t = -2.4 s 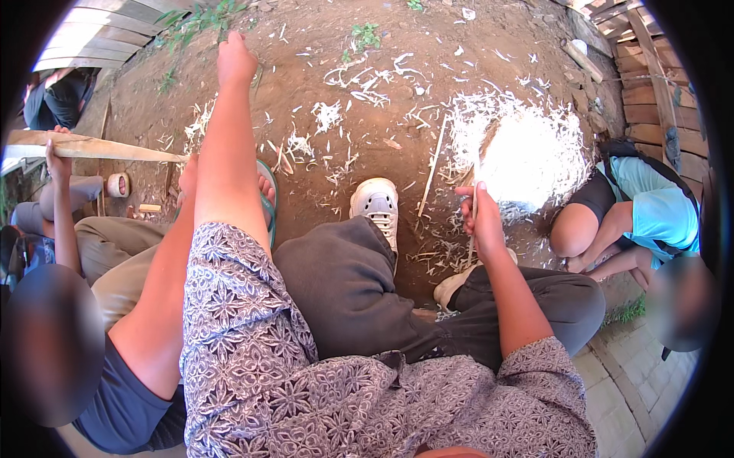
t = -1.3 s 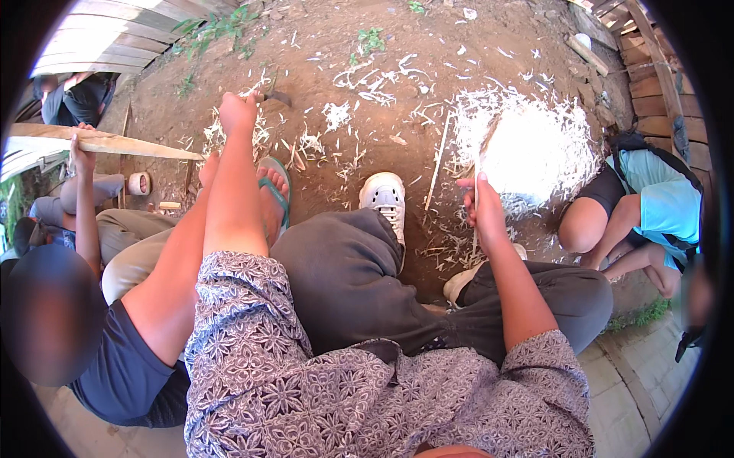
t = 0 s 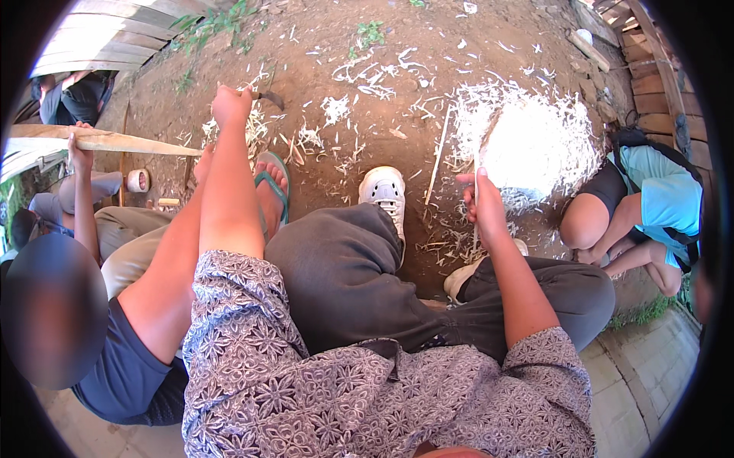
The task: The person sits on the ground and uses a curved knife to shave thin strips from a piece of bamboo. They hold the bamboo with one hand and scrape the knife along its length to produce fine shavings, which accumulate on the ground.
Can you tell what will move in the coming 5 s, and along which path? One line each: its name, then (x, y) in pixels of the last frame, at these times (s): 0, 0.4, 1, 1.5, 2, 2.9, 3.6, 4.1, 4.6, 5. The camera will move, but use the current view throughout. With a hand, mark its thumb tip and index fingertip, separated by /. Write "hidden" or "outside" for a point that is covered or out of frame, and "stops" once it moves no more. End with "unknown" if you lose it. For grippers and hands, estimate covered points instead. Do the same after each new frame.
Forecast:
curved knife with wooden handle: (258, 96) (261, 92) (272, 75) (264, 39) (347, 37) (597, 166) (515, 162) (506, 162) (512, 161) (490, 171)
thin bamboo strip: (477, 187) (476, 187) (475, 188) (470, 184) (476, 176) (552, 187) (527, 165) (534, 165) (529, 150) (531, 153)
left hand: (250, 86)/(233, 96) (254, 84)/(237, 90) (264, 66)/(249, 66) (269, 39)/(256, 31) (340, 12)/(316, 21) (584, 195)/(569, 192) (525, 150)/(522, 137) (539, 138)/(508, 124) (538, 138)/(508, 125) (529, 130)/(522, 115)
right hand: (481, 170)/(459, 180) (480, 171)/(458, 180) (479, 171)/(457, 182) (474, 171)/(452, 183) (481, 164)/(458, 159) (589, 157)/(554, 137) (501, 171)/(509, 178) (500, 169)/(500, 158) (508, 170)/(513, 149) (487, 173)/(492, 162)

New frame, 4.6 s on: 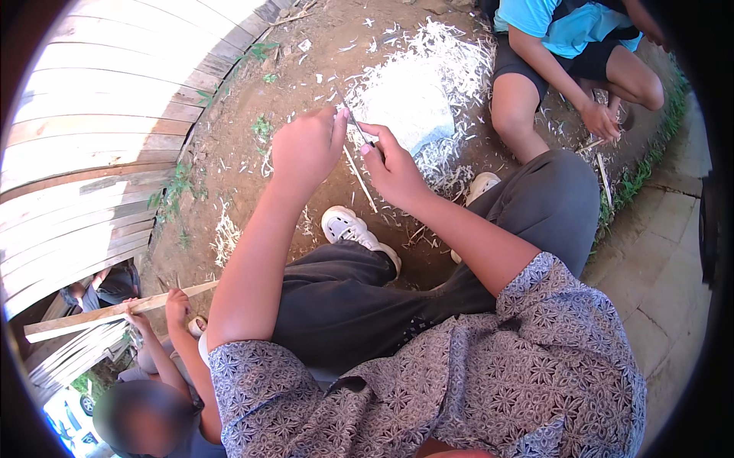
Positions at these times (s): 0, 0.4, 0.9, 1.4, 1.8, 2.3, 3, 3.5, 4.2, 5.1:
curved knife with wooden handle: (366, 140) (390, 151) (395, 154) (359, 133) (371, 137) (367, 135) (372, 133) (376, 136) (384, 138) (383, 139)
left hand: (346, 114)/(330, 126) (337, 116)/(326, 112) (337, 121)/(323, 120) (336, 137)/(324, 136) (338, 128)/(325, 131) (339, 129)/(326, 132) (340, 126)/(331, 120) (346, 131)/(335, 126) stops
right hand: (364, 149)/(363, 129) (386, 156)/(389, 143) (392, 159)/(395, 152) (361, 142)/(362, 134) (371, 144)/(371, 136) (366, 145)/(367, 138) (370, 139)/(370, 133) (372, 143)/(374, 136) (383, 145)/(385, 140) (381, 144)/(382, 140)

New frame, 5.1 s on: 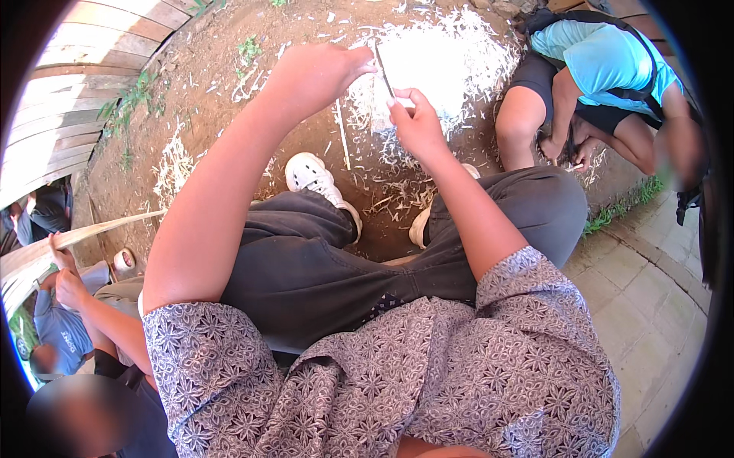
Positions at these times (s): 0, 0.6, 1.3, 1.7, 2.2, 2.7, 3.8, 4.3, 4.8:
curved knife with wooden handle: (392, 97) (384, 86) (385, 78) (408, 94) (395, 81) (416, 105) (407, 87) (410, 89) (417, 86)
thin bamboo strip: (382, 78) (376, 72) (373, 60) (379, 62) (382, 64) (377, 61) (384, 73) (388, 81) (383, 93)
left hand: (370, 71)/(354, 63) (364, 66)/(351, 58) (361, 52)/(345, 50) (363, 46)/(342, 50) (370, 47)/(345, 53) (363, 43)/(343, 47) (375, 55)/(355, 59) (378, 62)/(361, 63) (372, 76)/(360, 75)
right hand: (390, 102)/(390, 98) (380, 94)/(379, 87) (379, 84)/(377, 77) (403, 100)/(403, 95) (394, 90)/(395, 86) (406, 103)/(409, 100) (386, 85)/(386, 85) (387, 89)/(392, 89) (396, 92)/(400, 94)

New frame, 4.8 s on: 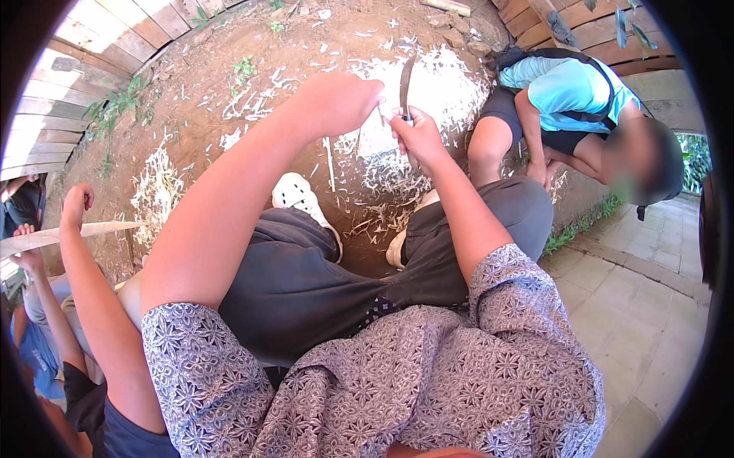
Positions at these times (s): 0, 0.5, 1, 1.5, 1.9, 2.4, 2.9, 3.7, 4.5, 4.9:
curved knife with wooden handle: (406, 114) (410, 120) (408, 121) (394, 114) (380, 113) (382, 102) (404, 109) (394, 106) (380, 107) (388, 106)
thin bamboo strip: (383, 116) (385, 116) (385, 109) (385, 103) (376, 97) (376, 90) (385, 107) stops
left hand: (377, 100)/(364, 99) (382, 106)/(374, 105) (365, 95)/(359, 95) (374, 99)/(369, 98) (370, 91)/(358, 89) (364, 91)/(359, 87) (375, 93)/(361, 89) (382, 92)/(360, 90) (381, 90)/(362, 89) (386, 87)/(362, 90)
right hand: (388, 118)/(390, 120) (391, 123)/(392, 125) (396, 122)/(392, 128) (393, 119)/(394, 104) (379, 126)/(379, 116) (380, 110)/(379, 101) (394, 108)/(396, 104) (393, 113)/(394, 109) (378, 115)/(377, 113) (386, 115)/(384, 112)

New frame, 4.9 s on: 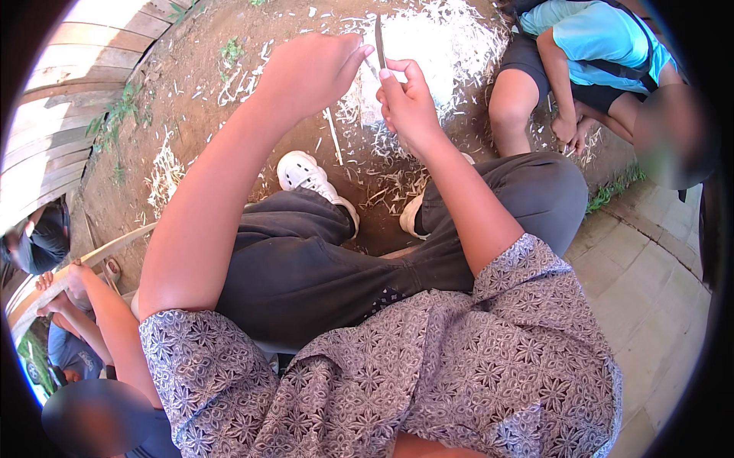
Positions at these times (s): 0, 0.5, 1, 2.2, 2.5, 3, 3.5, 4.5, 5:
curved knife with wooden handle: (383, 68) (412, 112) (398, 101) (385, 80) (399, 104) (383, 82) (392, 80) (407, 108) (407, 90)
thin bamboo strip: (372, 68) (369, 64) (373, 71) hidden hidden hidden hidden (372, 71) (382, 81)
left hand: (367, 51)/(342, 58) (361, 43)/(337, 51) (360, 43)/(336, 52) (367, 39)/(338, 50) (368, 43)/(334, 56) (371, 47)/(349, 52) (367, 48)/(343, 51) (370, 47)/(351, 45) (379, 70)/(358, 63)
right hand: (382, 79)/(381, 75) (402, 110)/(406, 107) (387, 102)/(390, 98) (382, 89)/(386, 82) (394, 105)/(397, 102) (379, 90)/(384, 83) (389, 90)/(392, 88) (397, 105)/(406, 99) (390, 87)/(392, 95)

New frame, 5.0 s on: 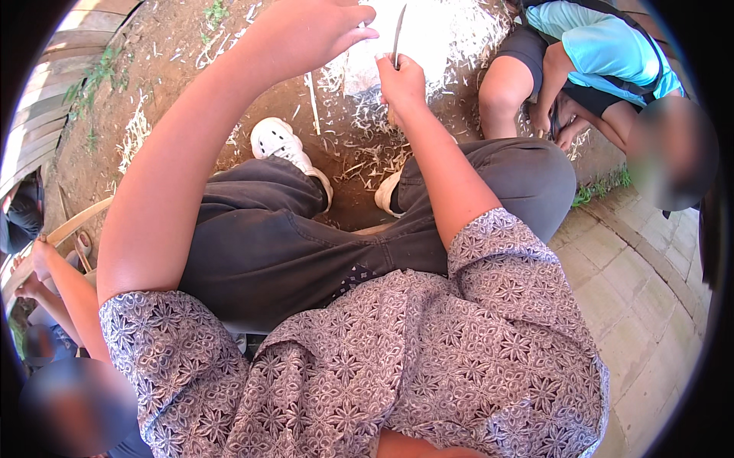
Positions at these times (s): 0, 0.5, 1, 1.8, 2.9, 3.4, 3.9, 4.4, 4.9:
curved knife with wooden handle: (396, 62) (399, 60) (396, 65) (383, 70) (369, 54) (393, 62) (408, 62) (395, 65) (385, 57)
left hand: (370, 35)/(348, 26) (378, 48)/(361, 35) (365, 27)/(343, 21) (360, 20)/(340, 11) (365, 14)/(344, 14) (367, 24)/(350, 22) (360, 29)/(343, 30) (363, 32)/(346, 29) (370, 38)/(339, 38)
right hand: (378, 57)/(378, 65) (383, 55)/(382, 59) (373, 60)/(379, 65) (364, 66)/(372, 66) (367, 62)/(371, 62) (375, 57)/(380, 58) (390, 57)/(391, 57) (376, 60)/(380, 63) (365, 53)/(372, 53)

